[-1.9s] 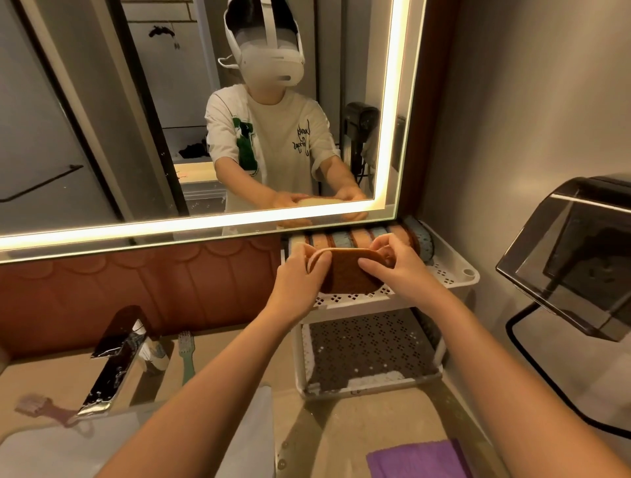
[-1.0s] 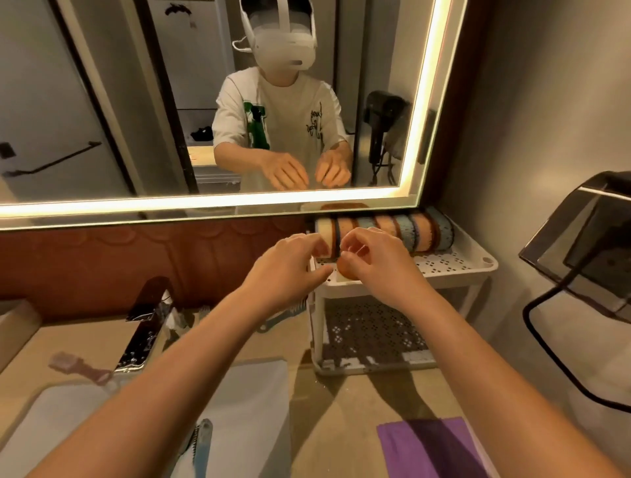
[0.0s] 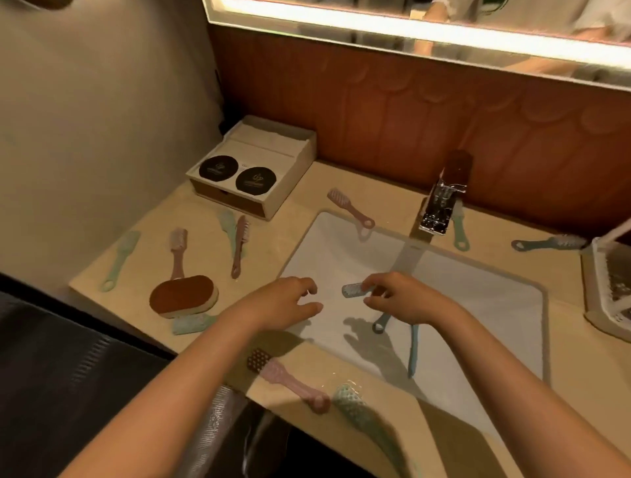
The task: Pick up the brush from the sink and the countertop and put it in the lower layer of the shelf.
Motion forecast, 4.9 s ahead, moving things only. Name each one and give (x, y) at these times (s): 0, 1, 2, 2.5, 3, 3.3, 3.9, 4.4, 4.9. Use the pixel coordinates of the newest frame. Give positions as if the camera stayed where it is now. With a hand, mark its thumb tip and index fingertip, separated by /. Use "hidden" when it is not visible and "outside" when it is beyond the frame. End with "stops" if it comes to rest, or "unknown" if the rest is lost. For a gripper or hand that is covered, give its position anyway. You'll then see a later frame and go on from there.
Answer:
brown oval sponge: (183, 296) (186, 284) (351, 251) (501, 256) outside outside outside outside outside
left hand: (324, 304)/(318, 288) (178, 278)/(163, 278) (344, 243)/(332, 227) (498, 239)/(476, 230) outside outside outside outside outside
right hand: (361, 298)/(358, 289) (199, 281)/(208, 273) (356, 246)/(369, 239) (528, 246)/(534, 232) outside outside outside outside outside

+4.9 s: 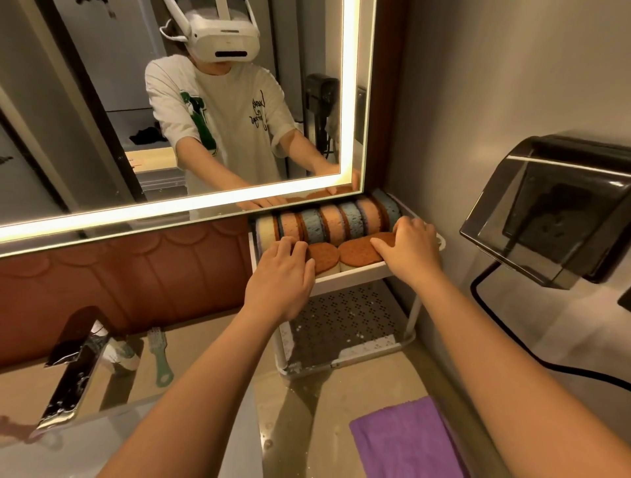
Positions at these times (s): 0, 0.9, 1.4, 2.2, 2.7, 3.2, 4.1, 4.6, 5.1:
pink scrub brush: outside outside outside outside outside outside outside outside (276, 404)
mint green scrub brush: outside outside outside outside outside outside outside outside (315, 426)
left hand: (312, 255)/(306, 249) (237, 302)/(248, 300) outside outside outside outside outside outside (260, 420)/(263, 415)
right hand: (374, 235)/(397, 226) (242, 293)/(242, 289) outside outside outside outside outside outside/(163, 439) (309, 395)/(302, 385)

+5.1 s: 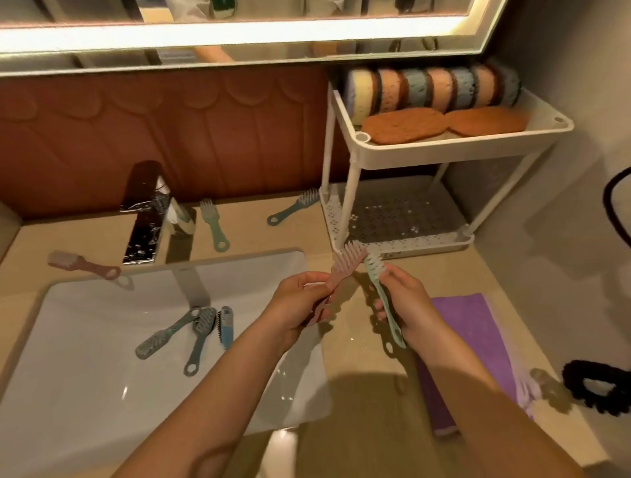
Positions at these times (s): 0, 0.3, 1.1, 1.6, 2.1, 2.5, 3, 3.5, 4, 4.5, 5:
pink scrub brush: (335, 279) (326, 276) (305, 270) (315, 272) (344, 276) (370, 264) (368, 215) (351, 213) (359, 210) (367, 208) (367, 208)
mint green scrub brush: (385, 298) (396, 247) (338, 202) (369, 199) stops
left hand: (334, 284)/(337, 281) (327, 275)/(335, 275) (303, 263)/(306, 264) (315, 264)/(319, 267) (350, 269)/(346, 269) (372, 264)/(367, 264) (354, 210)/(349, 211) (352, 215)/(346, 211) (348, 221)/(335, 203) (269, 343)/(266, 332) (129, 406)/(139, 395)
right hand: (376, 273)/(369, 264) (380, 246)/(383, 242) (352, 197)/(353, 181) (362, 214)/(360, 211) (351, 254)/(353, 240) (367, 243)/(379, 231) (363, 215)/(363, 204) (349, 204)/(348, 180) (354, 219)/(353, 218) (281, 315)/(277, 311) (194, 372)/(192, 366)

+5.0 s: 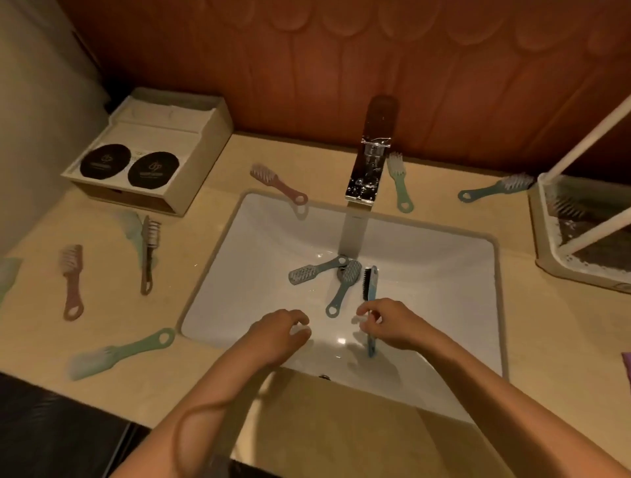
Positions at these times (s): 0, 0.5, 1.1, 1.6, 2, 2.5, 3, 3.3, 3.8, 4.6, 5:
gray-blue scrub brush: (318, 269) (318, 269) (321, 268) (305, 266) (302, 276) (334, 274) (425, 291) (513, 292) (566, 267) (550, 269) (564, 290)
gray-blue scrub brush: (343, 288) (342, 285) (341, 290) (340, 277) (341, 280) (383, 291) (501, 299) (617, 318) (613, 246) (575, 228) (593, 232)
left hand: (309, 326)/(309, 319) (286, 287)/(283, 274) (303, 274)/(299, 266) (296, 270)/(290, 262) (297, 282)/(290, 271) (330, 254)/(340, 245) (444, 268)/(446, 259) (523, 273)/(539, 272) (565, 250)/(590, 250) (552, 249)/(561, 247) (577, 266)/(576, 259)
right hand: (361, 320)/(354, 313) (331, 297)/(336, 290) (347, 298)/(341, 300) (342, 289)/(334, 288) (335, 284)/(335, 268) (377, 303)/(372, 299) (500, 313)/(494, 300) (611, 320)/(614, 307) (618, 248)/(618, 229) (581, 230)/(578, 207) (602, 276)/(613, 264)

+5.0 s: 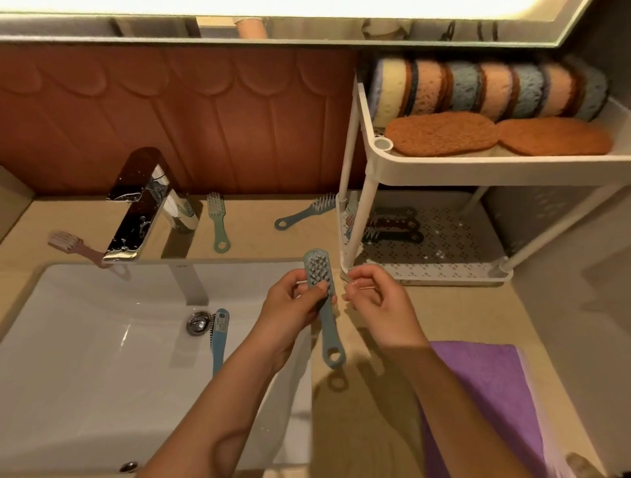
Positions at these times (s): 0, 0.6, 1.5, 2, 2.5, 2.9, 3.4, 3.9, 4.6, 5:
gray-blue scrub brush: (324, 306) (398, 281) (376, 250) (388, 248) stops
mint green scrub brush: (218, 222) (218, 222) (218, 222) (218, 222) (218, 222) (218, 222) (218, 218) (204, 238) (148, 306) (158, 334)
gray-blue scrub brush: (306, 212) (306, 212) (306, 212) (306, 212) (306, 212) (306, 212) (304, 208) (278, 224) (240, 330) (231, 373)
left hand: (325, 283)/(328, 275) (357, 265)/(349, 259) (362, 236)/(352, 232) (328, 270)/(327, 253) (221, 284)/(228, 286) (215, 241)/(208, 244) (223, 236)/(212, 236) (217, 253)/(203, 262) (162, 323)/(181, 313) (172, 353)/(192, 338)
right hand: (344, 288)/(344, 276) (385, 281)/(388, 258) (370, 255)/(367, 235) (365, 270)/(363, 267) (274, 263)/(271, 260) (286, 225)/(285, 217) (279, 222)/(274, 215) (266, 222)/(257, 202) (271, 335)/(256, 333) (239, 375)/(232, 368)

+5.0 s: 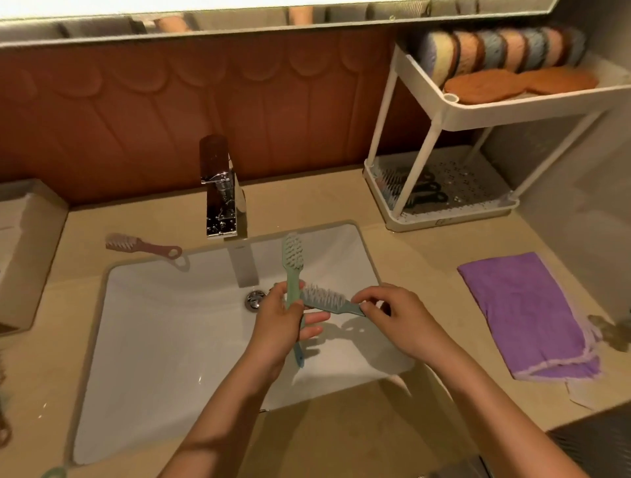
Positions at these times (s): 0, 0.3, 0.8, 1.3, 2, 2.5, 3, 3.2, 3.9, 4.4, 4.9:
mint green scrub brush: (293, 279) (313, 283) (385, 262) (410, 251) (426, 237) (461, 212) (436, 186) (425, 189) (446, 182) hidden hidden
gray-blue scrub brush: (345, 306) (364, 307) (441, 248) (428, 209) (445, 202) (445, 202) (445, 202) (445, 202) (445, 202) hidden hidden
left hand: (299, 296)/(309, 284) (317, 301)/(329, 286) (368, 279)/(385, 272) (390, 266)/(407, 255) (411, 261)/(423, 252) (453, 227)/(452, 236) (417, 180)/(406, 181) (413, 181)/(404, 184) (383, 263)/(376, 265) (251, 337)/(248, 332) (20, 420)/(24, 415)
right hand: (358, 302)/(348, 300) (369, 311)/(361, 298) (447, 252)/(440, 241) (438, 208)/(428, 200) (445, 212)/(436, 214) (449, 223)/(454, 215) (430, 183)/(431, 186) (422, 190)/(419, 191) (403, 244)/(399, 247) (263, 314)/(258, 320) (117, 362)/(113, 372)

